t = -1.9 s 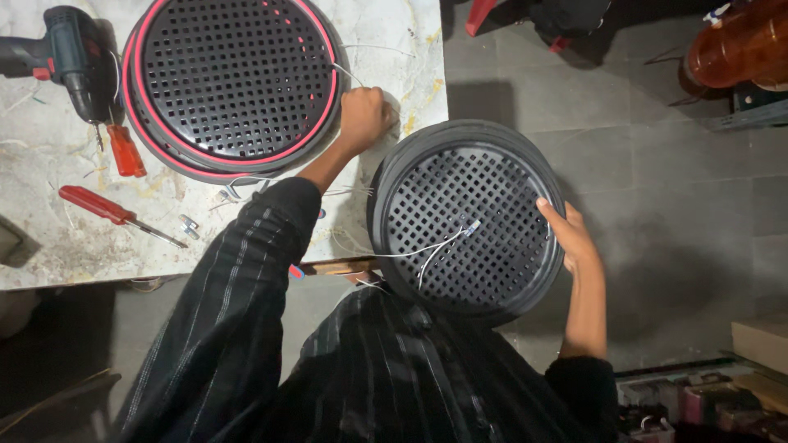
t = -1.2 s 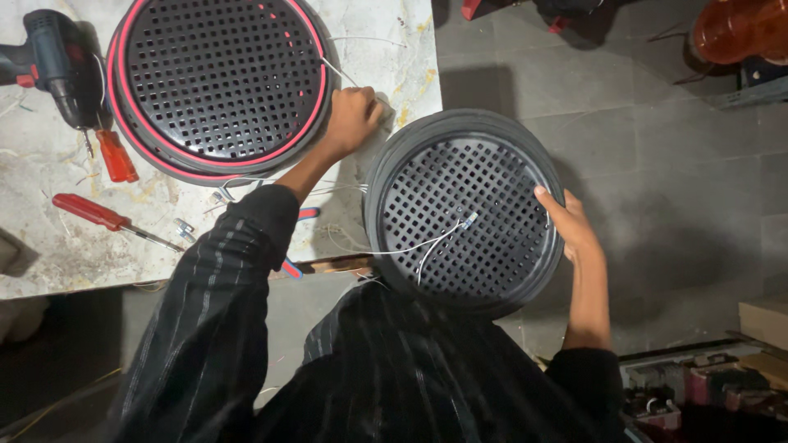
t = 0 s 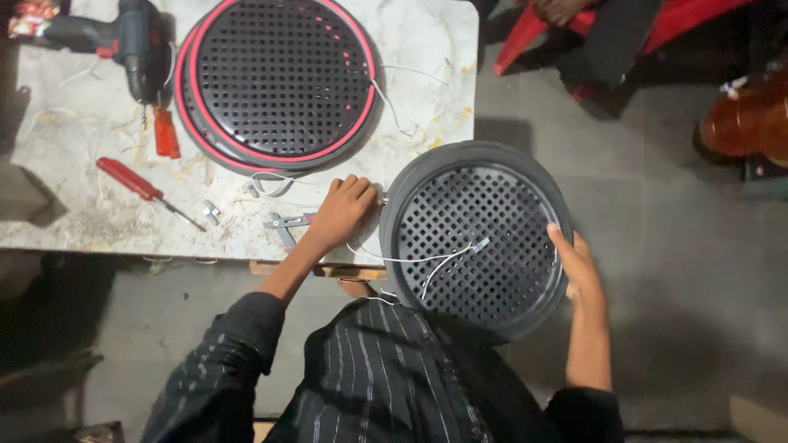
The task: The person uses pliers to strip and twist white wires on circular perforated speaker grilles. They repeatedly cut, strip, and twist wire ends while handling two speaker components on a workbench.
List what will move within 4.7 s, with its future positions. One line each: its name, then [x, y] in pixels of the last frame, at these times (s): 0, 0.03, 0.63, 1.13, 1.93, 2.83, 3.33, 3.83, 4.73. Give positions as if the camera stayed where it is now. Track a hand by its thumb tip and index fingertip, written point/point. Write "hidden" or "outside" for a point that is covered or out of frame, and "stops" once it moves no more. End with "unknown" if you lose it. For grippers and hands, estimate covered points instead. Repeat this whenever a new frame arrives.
stack of black perforated speaker grilles: [477, 241] [478, 239] [484, 227] [457, 220] [464, 254] stops
wire stripper pliers with red and blue handles: [291, 229] [291, 229] [291, 229] [300, 224] [279, 242] [508, 125] [470, 112] stops
left hand: [375, 207]/[371, 197] [372, 207]/[369, 198] [296, 211]/[289, 206] [309, 241]/[283, 241] [271, 261]/[264, 252] [422, 136]/[417, 127] [419, 119]/[422, 112] [423, 120]/[426, 113] [424, 113]/[424, 114]
right hand: [553, 227]/[546, 226] [554, 226]/[547, 224] [561, 202]/[548, 207] [537, 220]/[530, 204] [614, 192]/[622, 183] [516, 144]/[501, 112] [478, 130]/[456, 107] stops

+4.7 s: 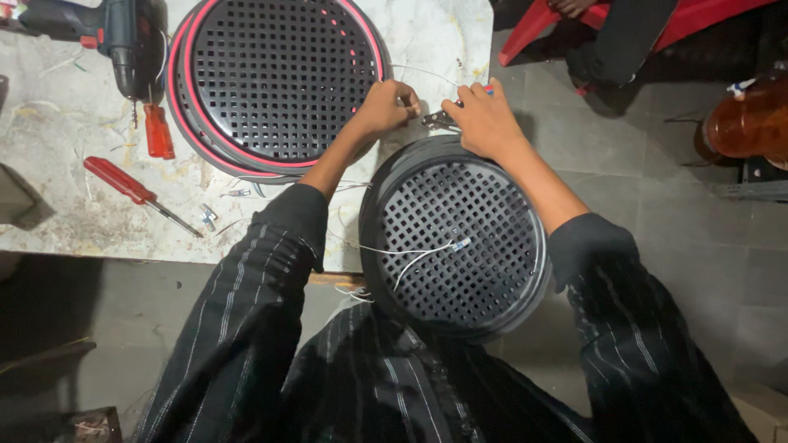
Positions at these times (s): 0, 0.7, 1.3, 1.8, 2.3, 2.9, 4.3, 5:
stack of black perforated speaker grilles: [456, 237] [456, 237] [474, 272] [479, 277] [497, 299] [450, 250] [451, 242] [453, 229]
red-rimmed speaker grille with white wires: [284, 75] [284, 75] [284, 75] [284, 75] [284, 75] [284, 75] [302, 111] [277, 75]
wire stripper pliers with red and blue handles: [457, 111] [488, 112] [573, 288] [566, 300] [579, 350] [545, 275] [545, 255] [562, 237]
left hand: [417, 110]/[417, 111] [411, 108]/[409, 104] [409, 294]/[382, 295] [416, 297]/[392, 283] [429, 309]/[406, 287] [382, 270]/[361, 255] [372, 169]/[363, 129] [334, 93]/[336, 64]
right hand: [468, 124]/[447, 105] [488, 132]/[483, 105] [557, 287]/[556, 291] [541, 293]/[542, 280] [553, 350]/[557, 330] [520, 271]/[519, 255] [532, 245]/[523, 242] [553, 223]/[549, 224]

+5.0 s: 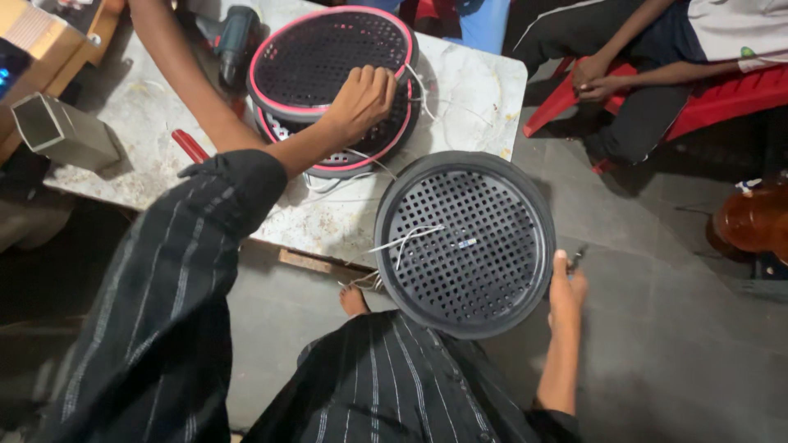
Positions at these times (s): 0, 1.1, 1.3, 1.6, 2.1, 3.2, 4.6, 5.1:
stack of black perforated speaker grilles: [464, 245] [460, 223] stops
red-rimmed speaker grille with white wires: [332, 64] [501, 216] [494, 243] [472, 251] [461, 256] [462, 262] [464, 241] [446, 117]
wire stripper pliers with red and blue handles: [571, 269] [581, 345] [607, 342] [571, 310] [536, 319] [529, 312] [579, 247] [571, 192]
left hand: [378, 93]/[385, 67] [448, 274]/[474, 257] [447, 311]/[467, 300] [445, 336]/[472, 319] [434, 342]/[483, 311] [441, 335]/[493, 306] [445, 288]/[508, 264] [401, 91]/[440, 36]
right hand: [563, 254]/[560, 257] [540, 300]/[557, 301] [573, 315]/[582, 314] [548, 303]/[553, 297] [526, 332]/[525, 339] [521, 326]/[525, 329] [560, 256]/[558, 241] [540, 197]/[546, 189]

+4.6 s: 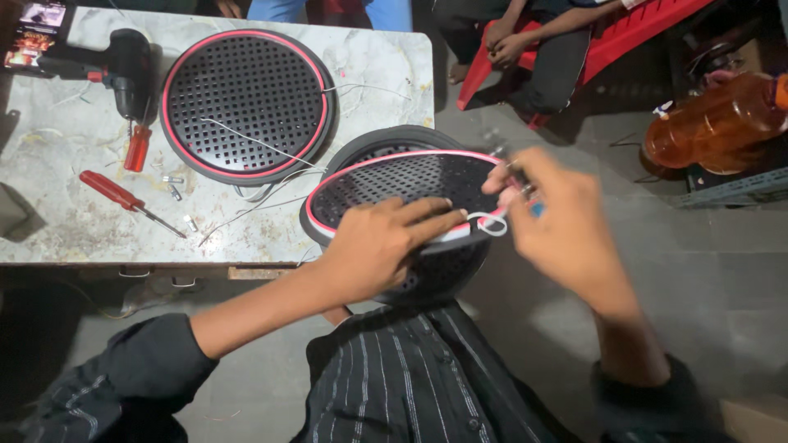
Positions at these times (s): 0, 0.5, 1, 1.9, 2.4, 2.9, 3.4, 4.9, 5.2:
red-rimmed speaker grille with white wires: [409, 199] [368, 80] [395, 155] [375, 201] [379, 207] [396, 203] stops
wire stripper pliers with red and blue handles: [521, 180] [506, 130] [518, 186] [441, 192] [389, 236] [395, 221] [407, 206] [431, 220] [424, 221]
left hand: [406, 253]/[461, 214] [314, 62]/outside [343, 210]/[332, 193] [381, 303]/[368, 269] [378, 305]/[375, 280] [379, 252]/[370, 250] [390, 239]/[386, 226] [398, 230]/[399, 227] [393, 224]/[395, 229]
right hand: [506, 193]/[501, 179] [479, 142]/[482, 133] [488, 196]/[500, 188] [423, 204]/[425, 189] [375, 240]/[379, 231] [390, 227]/[397, 219] [400, 223]/[409, 187] [403, 222]/[419, 201] [396, 225]/[417, 206]

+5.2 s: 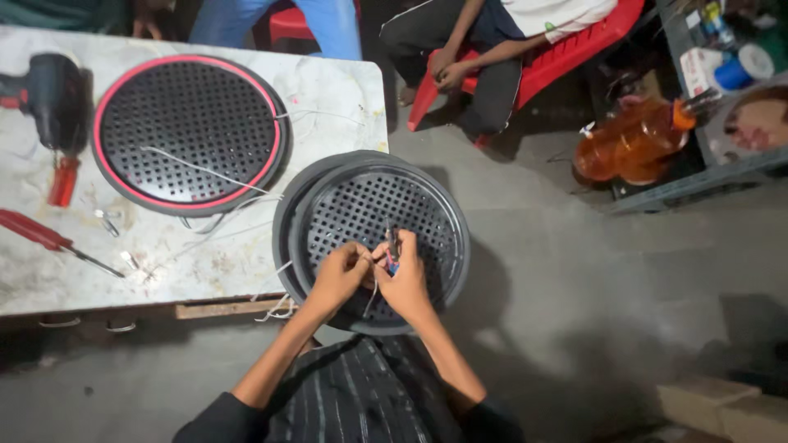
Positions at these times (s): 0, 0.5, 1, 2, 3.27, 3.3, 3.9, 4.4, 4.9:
wire stripper pliers with red and blue handles: [393, 251] [383, 254] [356, 247] [349, 245] [361, 244] [361, 244] [355, 251] [348, 260] [348, 254]
left hand: [361, 256]/[363, 260] [362, 260]/[360, 259] [331, 267]/[331, 261] [328, 267]/[323, 262] [333, 257]/[331, 258] [333, 256]/[331, 258] [334, 266]/[330, 262] [332, 270]/[333, 272] [322, 267]/[323, 270]
right hand: [366, 259]/[384, 237] [371, 261]/[381, 235] [340, 267]/[347, 238] [336, 263]/[338, 239] [340, 258]/[348, 236] [340, 258]/[348, 236] [339, 263]/[341, 240] [331, 272]/[334, 251] [327, 266]/[334, 247]

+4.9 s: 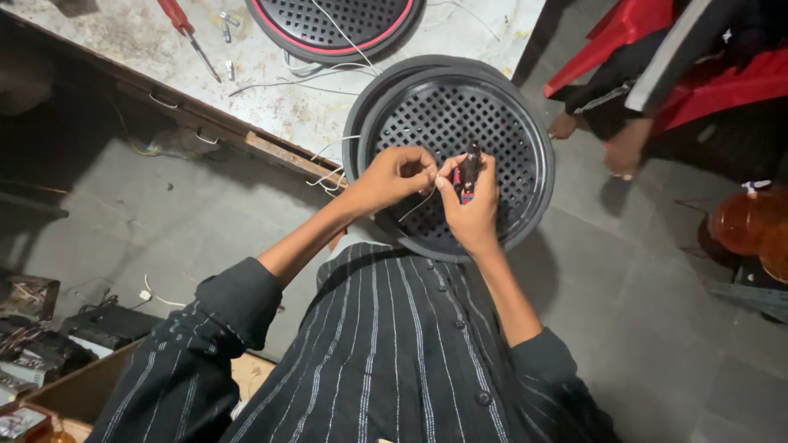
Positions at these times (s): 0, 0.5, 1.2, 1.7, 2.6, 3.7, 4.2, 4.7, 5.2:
wire stripper pliers with red and blue handles: [468, 176] [467, 182] [464, 181] [458, 181] [462, 187] [469, 188] [476, 187] [477, 182] [458, 215]
left hand: [433, 176]/[431, 180] [432, 178]/[433, 181] [436, 178]/[432, 177] [436, 178]/[434, 179] [437, 182]/[430, 180] [441, 192]/[433, 193] [439, 191]/[442, 189] [438, 194]/[435, 187] [423, 204]/[429, 209]
right hand: [441, 177]/[459, 162] [442, 179]/[459, 165] [441, 181]/[457, 163] [444, 180]/[454, 160] [442, 184]/[459, 167] [447, 190]/[460, 174] [448, 188]/[465, 173] [450, 187]/[467, 170] [443, 218]/[452, 198]

